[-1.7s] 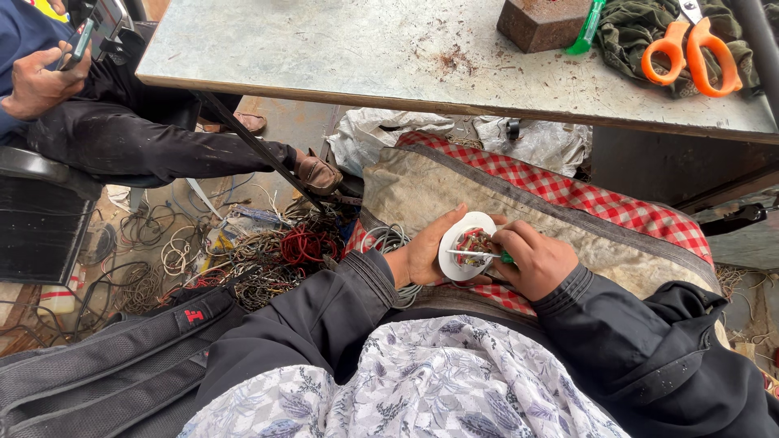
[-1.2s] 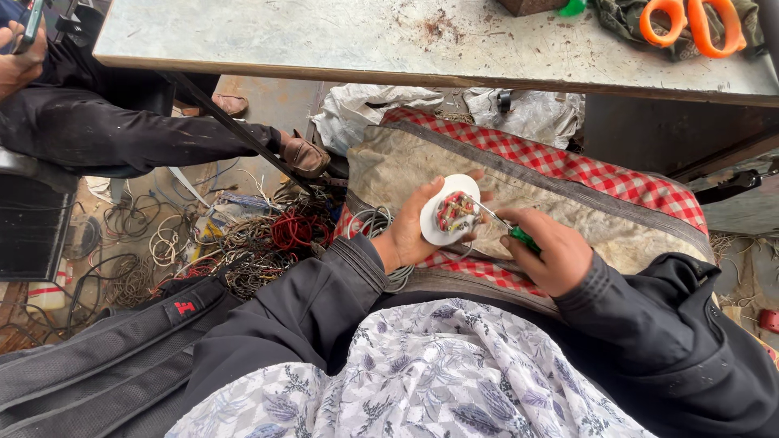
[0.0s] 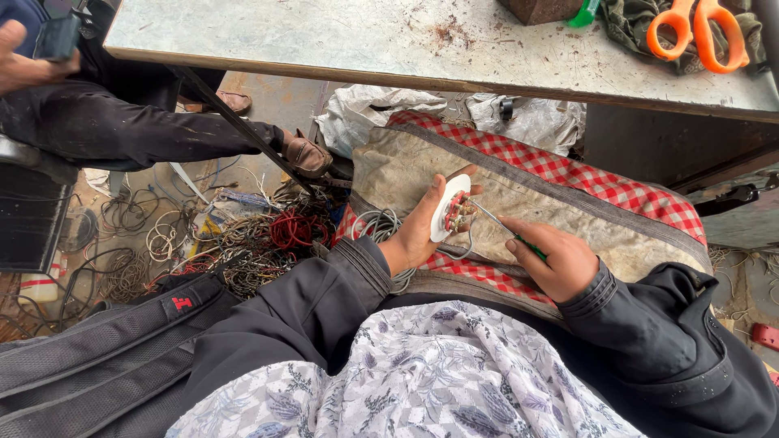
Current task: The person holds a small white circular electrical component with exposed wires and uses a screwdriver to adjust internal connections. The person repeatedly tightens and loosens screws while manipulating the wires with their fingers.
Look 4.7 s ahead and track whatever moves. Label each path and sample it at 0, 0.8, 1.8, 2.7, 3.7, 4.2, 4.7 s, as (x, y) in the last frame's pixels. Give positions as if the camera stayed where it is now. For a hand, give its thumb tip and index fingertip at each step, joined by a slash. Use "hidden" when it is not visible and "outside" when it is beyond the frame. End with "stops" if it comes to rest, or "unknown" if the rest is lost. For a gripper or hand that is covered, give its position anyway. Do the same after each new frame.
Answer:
left hand: (434, 176)/(473, 169) (455, 191)/(477, 180) (449, 184)/(480, 184) (447, 183)/(486, 183) (456, 193)/(481, 187) stops
right hand: (510, 247)/(503, 220) (529, 247)/(503, 215) (519, 241)/(510, 222) (515, 257)/(499, 228) (523, 258)/(496, 225) (516, 253)/(508, 230) (513, 242)/(521, 233)

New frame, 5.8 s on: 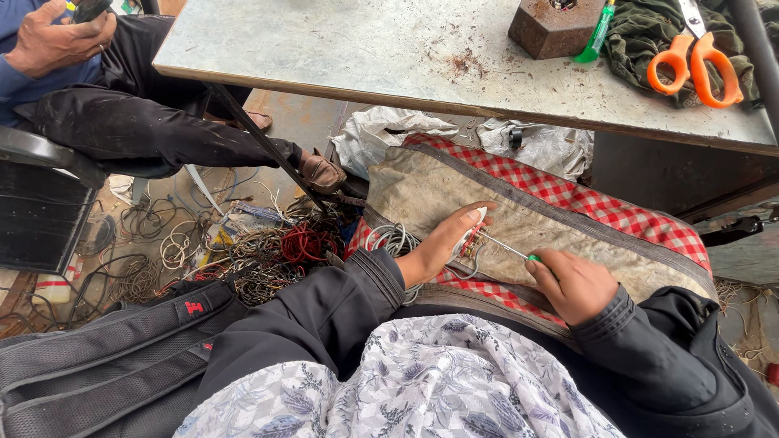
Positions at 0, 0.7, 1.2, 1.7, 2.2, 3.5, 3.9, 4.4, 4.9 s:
white circular electrical component with wires: (470, 234) (465, 232) (471, 235) (469, 235) (466, 235) (500, 260) (492, 258) (449, 202) (447, 199)
screwdriver with dark green handle: (527, 257) (525, 250) (529, 256) (522, 253) (517, 251) (525, 241) (538, 240) (504, 264) (506, 265)
left hand: (473, 214)/(495, 209) (469, 210)/(491, 207) (474, 214)/(495, 208) (475, 214)/(496, 208) (469, 209)/(492, 206) (493, 305)/(512, 240) (491, 293)/(506, 225) (442, 192)/(457, 180) (436, 188)/(456, 184)
right hand: (525, 266)/(530, 253) (531, 266)/(529, 246) (527, 267)/(528, 245) (530, 268)/(522, 243) (528, 271)/(516, 244) (525, 249)/(532, 238) (539, 240)/(534, 232) (503, 270)/(498, 254) (505, 271)/(499, 257)

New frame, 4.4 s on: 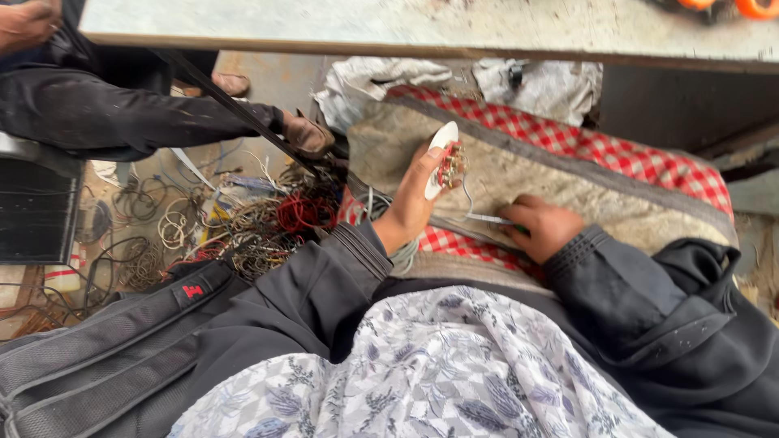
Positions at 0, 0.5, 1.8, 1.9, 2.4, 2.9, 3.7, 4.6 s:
white circular electrical component with wires: (444, 162) (442, 159) (430, 156) (428, 156) (432, 165) (448, 171) stops
screwdriver with dark green handle: (509, 223) (511, 222) (591, 36) (573, 91) (512, 186) (504, 209) (508, 220) (502, 222)
left hand: (435, 151)/(452, 136) (428, 147)/(451, 140) (410, 144)/(442, 134) (407, 143)/(441, 134) (402, 142)/(447, 137) (421, 142)/(474, 136) (424, 144)/(466, 134) (439, 156)/(462, 129)
right hand: (508, 229)/(502, 213) (510, 230)/(503, 215) (569, 79)/(565, 45) (559, 122)/(549, 94) (516, 203)/(503, 176) (519, 215)/(495, 204) (526, 216)/(492, 225) (520, 217)/(491, 223)

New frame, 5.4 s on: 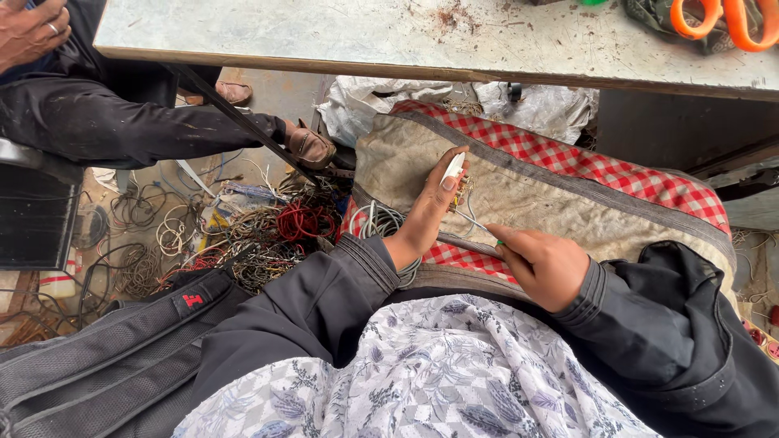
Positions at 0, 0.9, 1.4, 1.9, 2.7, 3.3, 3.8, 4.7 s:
white circular electrical component with wires: (455, 181) (457, 184) (454, 184) (455, 185) (456, 186) (451, 189) (454, 179) (432, 176)
screwdriver with dark green handle: (498, 238) (505, 230) (502, 224) (506, 229) (505, 230) (504, 233) (525, 221) (493, 251)
left hand: (449, 178)/(465, 149) (446, 174)/(463, 150) (446, 175)/(463, 151) (446, 172)/(463, 152) (448, 174)/(462, 152) (438, 171)/(460, 158) (461, 199)/(466, 158) (413, 158)/(437, 147)
right hand: (504, 253)/(487, 225) (509, 241)/(507, 215) (519, 242)/(506, 216) (514, 242)/(510, 219) (513, 245)/(501, 219) (515, 248)/(500, 226) (517, 231)/(521, 217) (490, 263)/(484, 250)

